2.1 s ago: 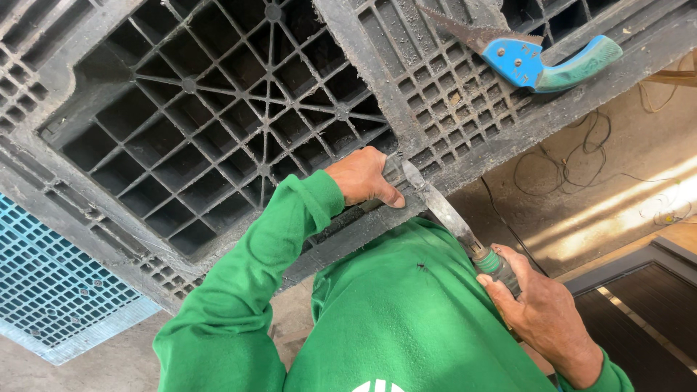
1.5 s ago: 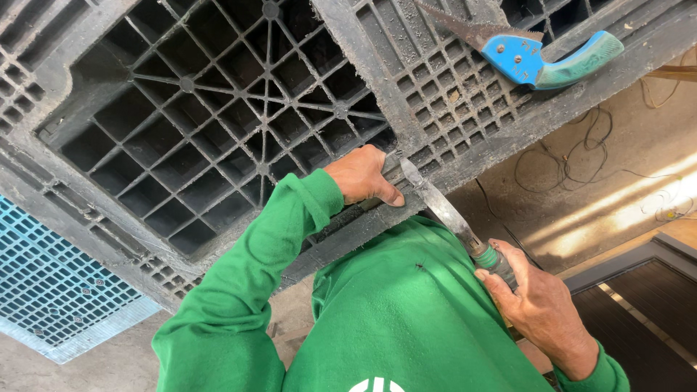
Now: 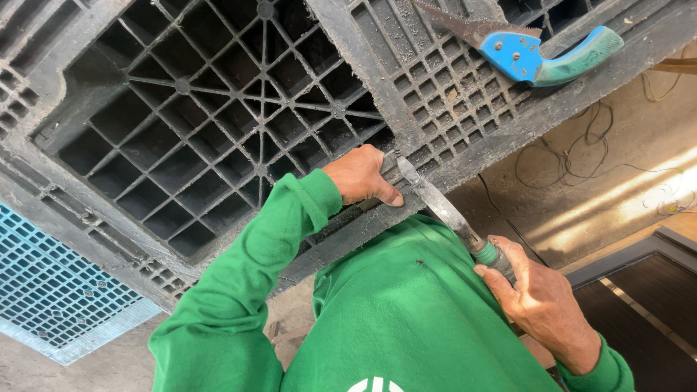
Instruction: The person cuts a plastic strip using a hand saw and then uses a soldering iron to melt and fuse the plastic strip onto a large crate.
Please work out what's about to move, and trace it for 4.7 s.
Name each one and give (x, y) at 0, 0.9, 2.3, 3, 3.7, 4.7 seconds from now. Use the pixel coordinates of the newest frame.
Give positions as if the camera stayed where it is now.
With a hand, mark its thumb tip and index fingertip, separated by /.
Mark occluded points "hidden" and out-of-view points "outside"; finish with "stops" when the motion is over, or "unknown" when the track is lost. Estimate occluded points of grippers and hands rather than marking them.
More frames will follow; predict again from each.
right hand: (482, 272)/(491, 240) (479, 270)/(491, 242) (479, 270)/(488, 246) (473, 267)/(495, 252) stops

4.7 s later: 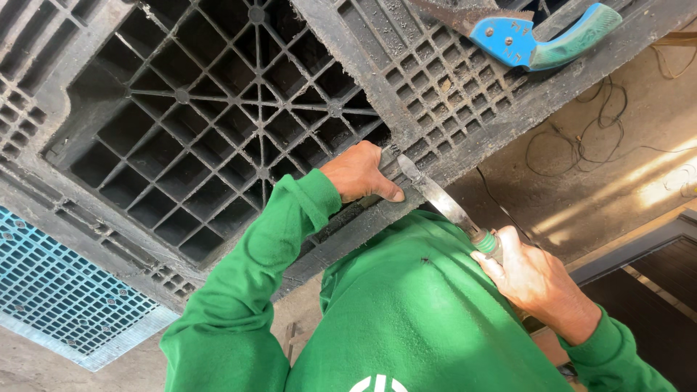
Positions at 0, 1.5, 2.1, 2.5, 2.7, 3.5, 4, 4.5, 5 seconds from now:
soldering iron with green and black handle: (458, 218) (464, 222) (463, 223) (466, 223) (466, 223) (466, 222) (467, 221) (484, 236) (485, 239)
left hand: (397, 200)/(392, 181) (395, 196)/(388, 180) (398, 197)/(390, 178) (400, 198)/(380, 183) (400, 198)/(379, 183) (399, 198)/(373, 183) (399, 197)/(384, 181) (399, 191)/(391, 178) (400, 193)/(399, 178)
right hand: (478, 258)/(499, 244) (485, 268)/(500, 244) (496, 278)/(483, 262) (485, 269)/(511, 257) (485, 268)/(512, 257) (485, 270)/(514, 250) (485, 270)/(509, 248) (503, 289)/(517, 255) (505, 289)/(518, 256)

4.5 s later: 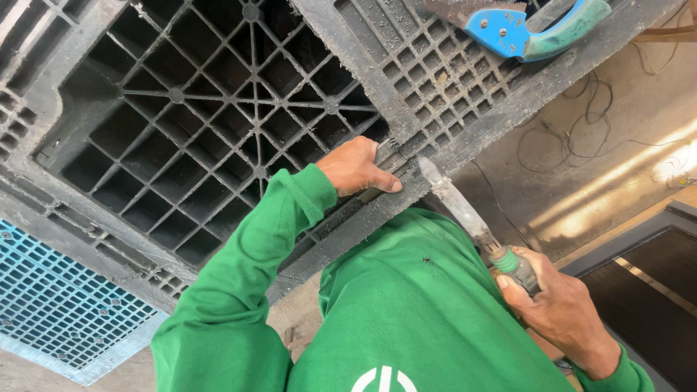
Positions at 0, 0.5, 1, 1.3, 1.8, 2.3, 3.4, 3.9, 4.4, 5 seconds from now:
right hand: (502, 283)/(514, 249) (504, 283)/(515, 250) (499, 284)/(490, 270) (491, 279)/(511, 247) (491, 277)/(513, 245) (489, 280)/(514, 247) (490, 276)/(516, 245) (495, 283)/(510, 243) (491, 276)/(514, 239) (500, 293)/(510, 262)

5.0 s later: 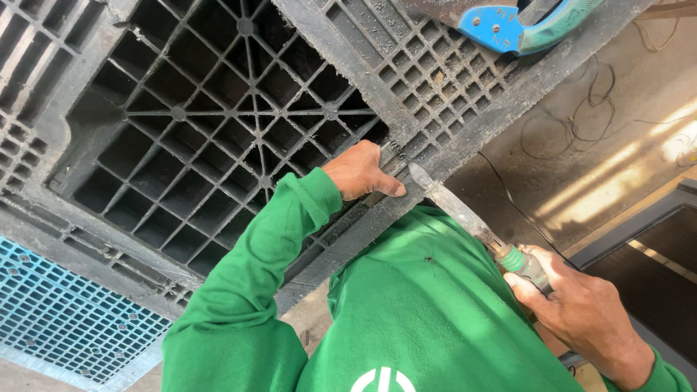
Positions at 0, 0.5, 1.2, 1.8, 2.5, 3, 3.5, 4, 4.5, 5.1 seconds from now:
soldering iron with green and black handle: (482, 233) (500, 229) (509, 209) (506, 210) (508, 207) (510, 209) (508, 228) (474, 224) (476, 222) (480, 224)
left hand: (400, 193)/(376, 179) (400, 192)/(381, 179) (403, 193)/(375, 181) (404, 193)/(374, 182) (404, 193)/(386, 182) (405, 192)/(376, 182) (402, 192)/(377, 180) (400, 194)/(392, 175) (400, 196)/(378, 188) (403, 199)/(393, 182)
right hand: (509, 289)/(517, 257) (538, 276)/(558, 238) (548, 247)/(584, 222) (544, 251)/(572, 213) (547, 248)/(578, 218) (548, 247)/(577, 214) (527, 272)/(540, 241) (493, 263)/(505, 236) (500, 263)/(506, 239) (506, 267)/(512, 233)

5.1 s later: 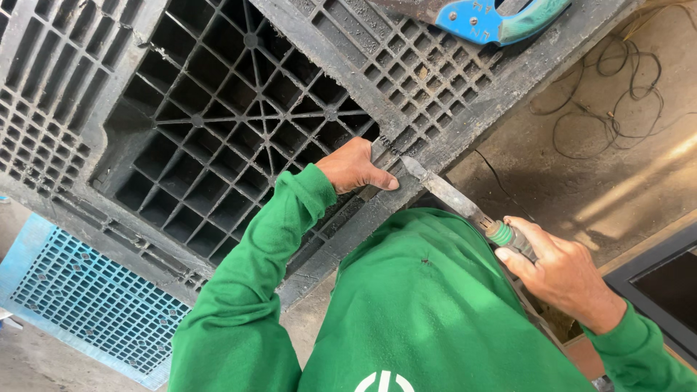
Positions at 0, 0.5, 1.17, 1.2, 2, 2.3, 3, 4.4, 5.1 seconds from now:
soldering iron with green and black handle: (475, 215) (476, 216) (476, 214) (476, 214) (477, 212) (478, 210) (486, 218) (490, 219) (494, 220)
left hand: (392, 186)/(386, 171) (395, 185)/(387, 170) (394, 186)/(386, 171) (393, 187)/(385, 172) (397, 184)/(390, 170) (396, 184)/(385, 171) (395, 179)/(387, 169) (405, 178)/(396, 169) (407, 180)/(390, 179)
right hand: (502, 258)/(509, 223) (504, 260)/(507, 230) (503, 254)/(511, 218) (503, 255)/(511, 218) (507, 252)/(513, 217) (504, 251)/(513, 215) (517, 263)/(528, 225) (513, 261)/(534, 225) (515, 263)/(539, 223)

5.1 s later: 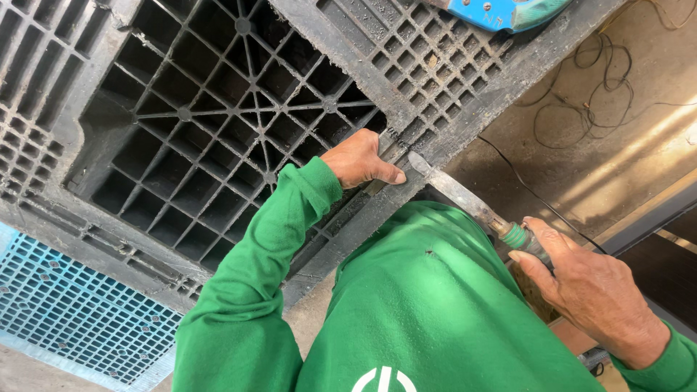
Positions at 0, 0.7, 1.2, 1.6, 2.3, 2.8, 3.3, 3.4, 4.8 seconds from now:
soldering iron with green and black handle: (489, 217) (488, 217) (513, 228) (500, 229) (510, 222) (518, 213) (523, 212) stops
right hand: (512, 259)/(533, 218) (515, 259)/(535, 219) (543, 273)/(557, 233) (533, 276)/(552, 238) (550, 265)/(558, 227) (568, 255)/(580, 233) (566, 250)/(575, 219) (569, 252)/(577, 221) (575, 243)/(576, 214)

